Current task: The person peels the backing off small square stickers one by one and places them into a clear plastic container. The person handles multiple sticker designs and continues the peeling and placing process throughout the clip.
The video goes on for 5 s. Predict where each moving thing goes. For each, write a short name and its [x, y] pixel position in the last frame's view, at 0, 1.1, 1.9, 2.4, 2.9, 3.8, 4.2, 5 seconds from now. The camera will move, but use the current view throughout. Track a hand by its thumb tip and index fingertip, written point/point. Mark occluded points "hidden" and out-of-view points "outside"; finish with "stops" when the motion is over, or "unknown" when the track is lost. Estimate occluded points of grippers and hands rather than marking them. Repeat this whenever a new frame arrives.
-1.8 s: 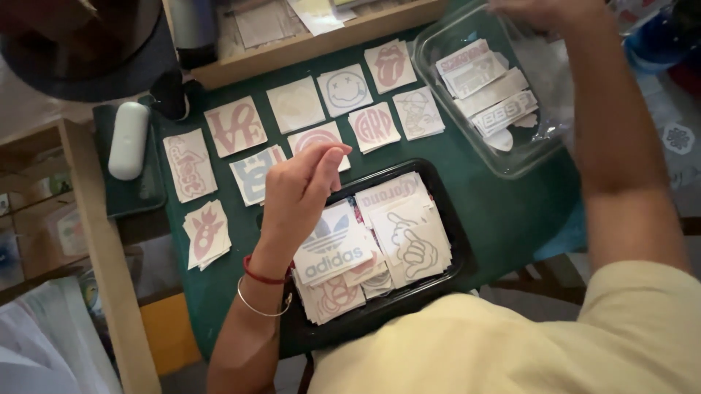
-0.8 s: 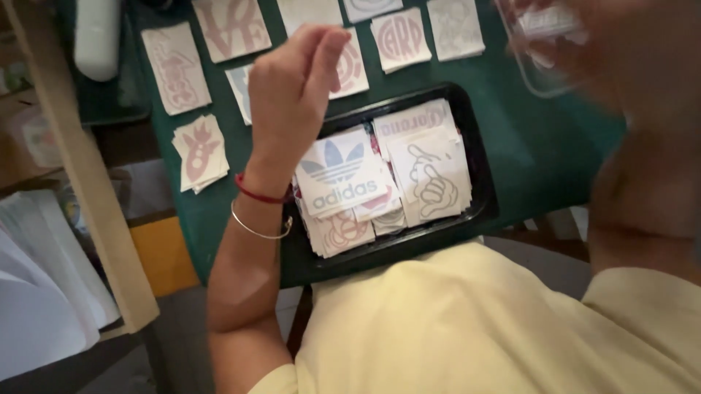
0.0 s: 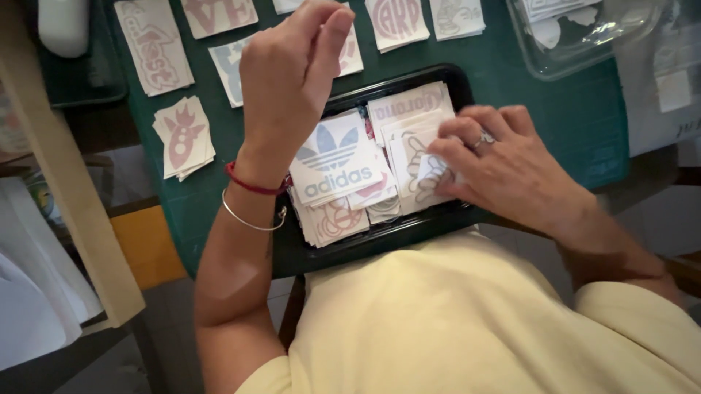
stack of cartoon glove stickers: [425, 170] [426, 171] [427, 171] [429, 188] [436, 215] [534, 43] [392, 53] [380, 36]
left hand: [341, 20]/[346, 26] [344, 25]/[346, 34] [403, 96]/[403, 89] [408, 137]/[390, 157] [403, 128]/[386, 144] [395, 69]/[414, 52] [385, 74]/[394, 60] [389, 55]/[395, 45]
right hand: [437, 186]/[435, 147] [443, 175]/[431, 123] [443, 176]/[432, 124] [435, 186]/[437, 157] [454, 216]/[454, 210] [536, 49]/[574, 17] [393, 47]/[379, 23] [379, 34]/outside

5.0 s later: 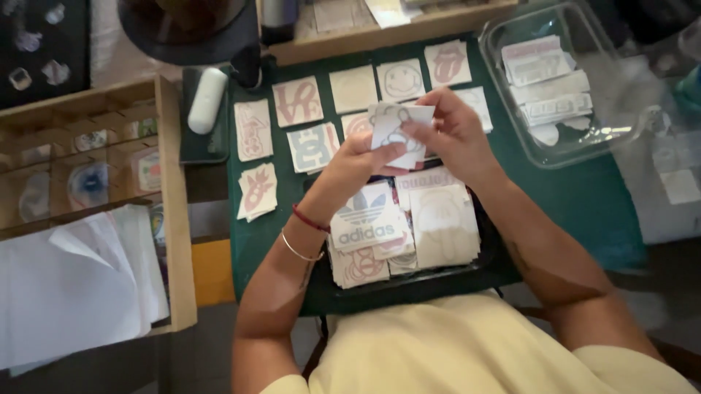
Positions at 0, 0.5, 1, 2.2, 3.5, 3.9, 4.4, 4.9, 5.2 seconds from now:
stack of cartoon glove stickers: [399, 132] [410, 139] [410, 143] [409, 148] [396, 126] [395, 123] [402, 139] [401, 145] [405, 155]
left hand: [408, 144]/[414, 139] [412, 156]/[419, 143] [414, 155]/[421, 147] [398, 161]/[412, 153] [394, 127]/[403, 114] [395, 130]/[378, 112] [410, 143]/[403, 156] [413, 150]/[367, 167] [413, 161]/[373, 177]
right hand: [403, 131]/[413, 107] [410, 126]/[427, 143] [391, 154]/[414, 119] [404, 140]/[411, 129] [420, 107]/[410, 114] [407, 125]/[409, 121] [404, 131]/[417, 123] [415, 119]/[425, 135] [402, 147]/[412, 138]

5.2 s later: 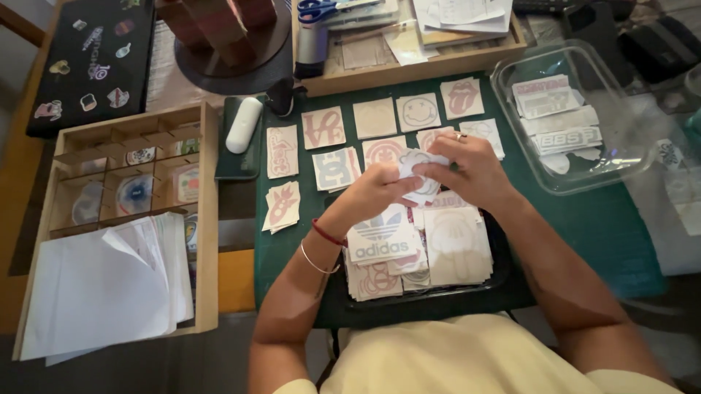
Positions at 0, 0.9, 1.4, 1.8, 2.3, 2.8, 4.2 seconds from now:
stack of cartoon glove stickers: [421, 175] [429, 166] [426, 144] [425, 142] [423, 144] [408, 155] [429, 161]
left hand: [428, 181]/[391, 194] [422, 180]/[414, 187] [404, 147]/[409, 142] [411, 152]/[411, 149] [399, 142]/[410, 146] [418, 163]/[399, 162] [424, 168]/[408, 191]
right hand: [418, 169]/[428, 160] [426, 156]/[445, 159] [429, 144]/[442, 144] [425, 142]/[434, 145] [435, 136]/[437, 157] [421, 152]/[433, 156] [440, 150]/[446, 144]

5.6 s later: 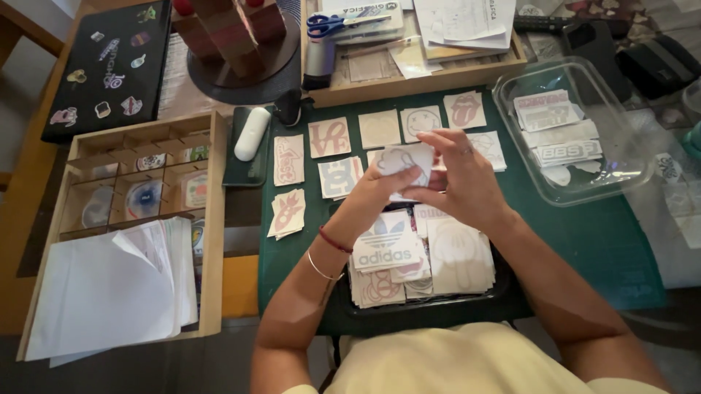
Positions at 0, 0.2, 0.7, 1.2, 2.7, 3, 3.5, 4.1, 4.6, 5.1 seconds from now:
stack of cartoon glove stickers: [405, 169] [410, 171] [410, 164] [386, 156] [425, 176] [426, 179] [426, 185] [434, 168] [427, 159] [420, 181]
left hand: [428, 164]/[433, 165] [430, 168]/[437, 168] [423, 163]/[429, 155] [396, 146]/[405, 131] [428, 178]/[436, 183] [433, 188]/[437, 194] [435, 202]/[434, 206] [431, 186]/[438, 179] [420, 166]/[425, 157] [425, 179]/[432, 177]
right hand: [407, 191]/[421, 136] [413, 190]/[416, 145] [421, 165]/[433, 160] [461, 131]/[465, 138] [423, 170]/[441, 177] [444, 152]/[458, 179] [427, 165]/[439, 179] [436, 153]/[441, 154] [428, 156]/[437, 156] [422, 169]/[429, 168]

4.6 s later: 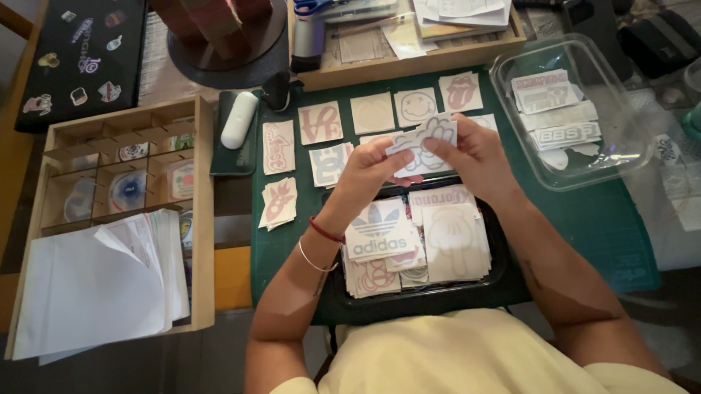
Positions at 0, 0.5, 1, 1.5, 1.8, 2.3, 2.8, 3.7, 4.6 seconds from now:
stack of cartoon glove stickers: [424, 146] [416, 169] [424, 161] [426, 167] [427, 171] [427, 173] [416, 154] stops
left hand: [416, 153]/[421, 144] [422, 166]/[428, 164] [423, 163]/[432, 167] [429, 171]/[432, 182] [427, 175]/[427, 187] [429, 176]/[426, 189] [422, 153]/[426, 164] [424, 167]/[431, 151] [427, 167]/[403, 185]
right hand: [425, 142]/[434, 142] [418, 156]/[425, 155] [424, 152]/[434, 148] [423, 152]/[431, 146] [431, 142]/[433, 155] [427, 153]/[441, 163] [425, 149]/[430, 150] [431, 143]/[436, 144] [424, 151]/[436, 158]

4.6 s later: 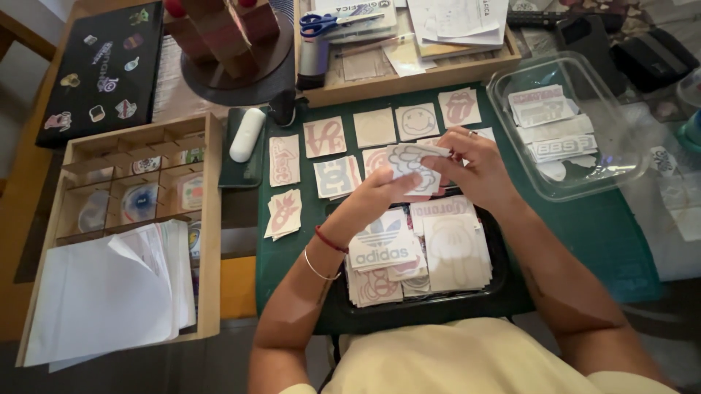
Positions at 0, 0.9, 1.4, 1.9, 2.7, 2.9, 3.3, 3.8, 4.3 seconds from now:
stack of cartoon glove stickers: [416, 167] [393, 149] [419, 158] [423, 164] [414, 158] [415, 158] [413, 160] [423, 163] [429, 170]
left hand: [425, 177]/[402, 194] [390, 153]/[398, 147] [415, 162]/[406, 150] [422, 160]/[433, 151] [413, 161]/[419, 163] [414, 161]/[419, 161] [413, 172]/[418, 168] [436, 168]/[424, 184] [434, 191]/[391, 203]
right hand: [423, 162]/[434, 169] [462, 127]/[459, 128] [422, 156]/[420, 158] [425, 159]/[433, 138] [399, 191]/[405, 131] [403, 192]/[407, 129] [402, 196]/[406, 132] [421, 173]/[416, 169] [442, 153]/[443, 183]

